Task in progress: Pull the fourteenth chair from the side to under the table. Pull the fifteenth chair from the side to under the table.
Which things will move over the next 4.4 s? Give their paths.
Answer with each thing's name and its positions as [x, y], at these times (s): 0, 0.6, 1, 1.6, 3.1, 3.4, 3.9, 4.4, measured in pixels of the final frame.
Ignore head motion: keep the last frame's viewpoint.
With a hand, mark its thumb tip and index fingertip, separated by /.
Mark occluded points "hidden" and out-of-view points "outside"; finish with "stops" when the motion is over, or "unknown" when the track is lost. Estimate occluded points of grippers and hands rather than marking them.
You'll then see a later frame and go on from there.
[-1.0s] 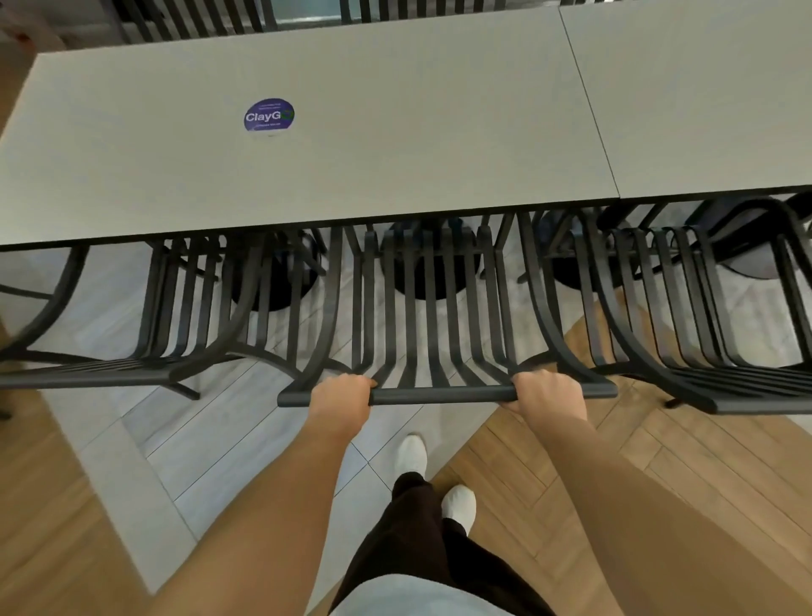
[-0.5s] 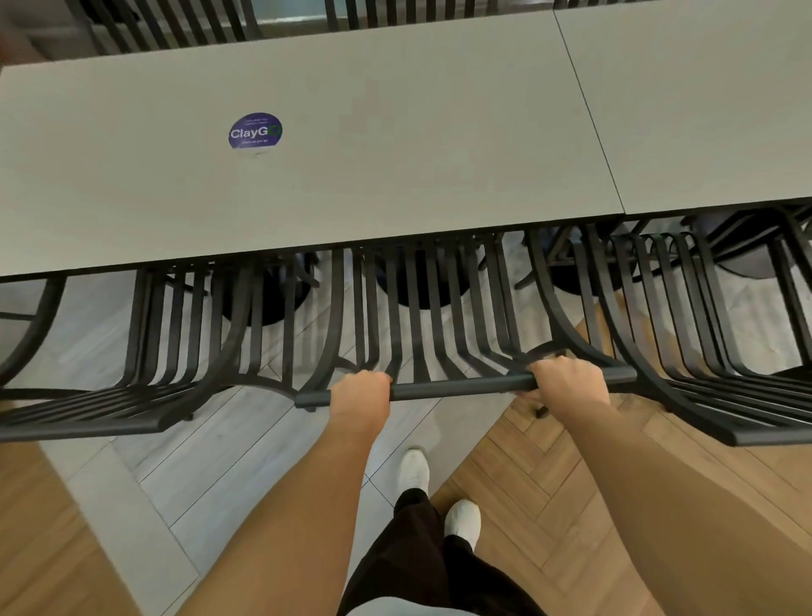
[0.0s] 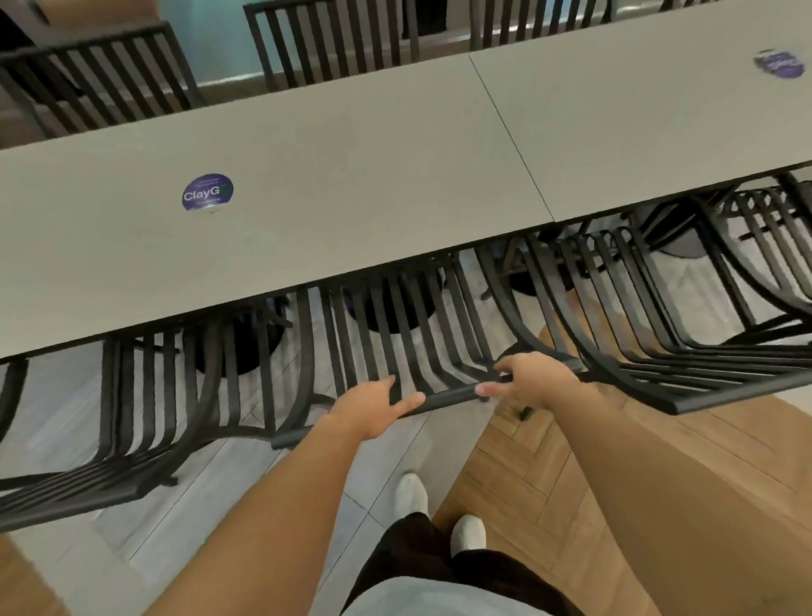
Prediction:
dark slatted metal armchair: [412, 345] [375, 334] stops
dark slatted metal armchair: [641, 311] [681, 323] [698, 315] [676, 317] [668, 281] [669, 280] [676, 268] [676, 268]
dark slatted metal armchair: [774, 248] [774, 248] [774, 248] [774, 248] [774, 248] [774, 248] [774, 248] outside
left hand: [424, 395]/[390, 377] [641, 359]/[612, 359] [747, 386]/[710, 382] [752, 416]/[706, 398] [714, 336]/[702, 332] [783, 333]/[721, 331] outside outside
right hand: [477, 389]/[496, 369] [751, 368]/[750, 370] outside outside outside outside outside outside

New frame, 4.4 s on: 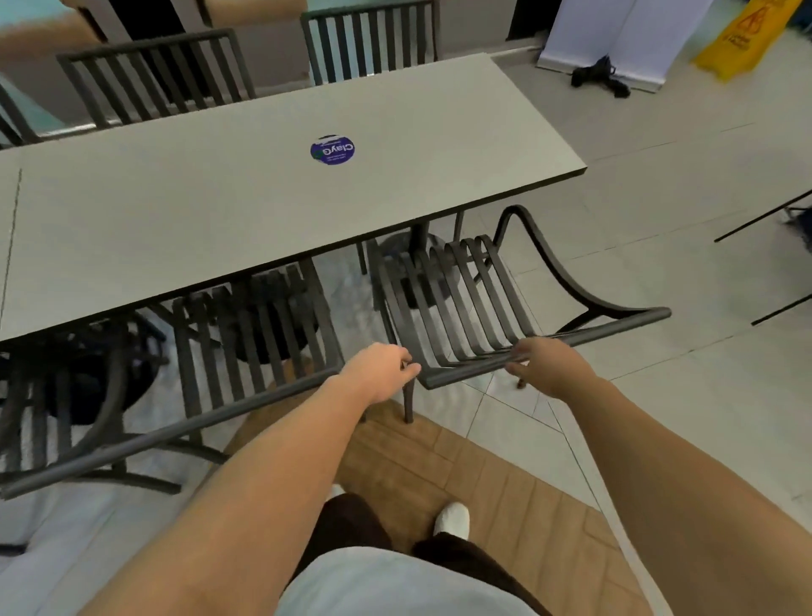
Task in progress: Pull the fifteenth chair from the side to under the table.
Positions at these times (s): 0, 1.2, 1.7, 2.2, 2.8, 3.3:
dark slatted metal armchair: [480, 309] [468, 314] [470, 310] [454, 293] [455, 294] [459, 299]
left hand: [419, 363]/[409, 363] [485, 373]/[471, 367] [497, 363]/[490, 363] [476, 326]/[471, 330] [469, 323]/[466, 327] [515, 267]/[481, 300]
right hand: [507, 367]/[513, 357] [588, 343]/[589, 330] [607, 324]/[608, 312] [576, 291]/[587, 282] [574, 289]/[575, 279] [573, 263]/[580, 274]

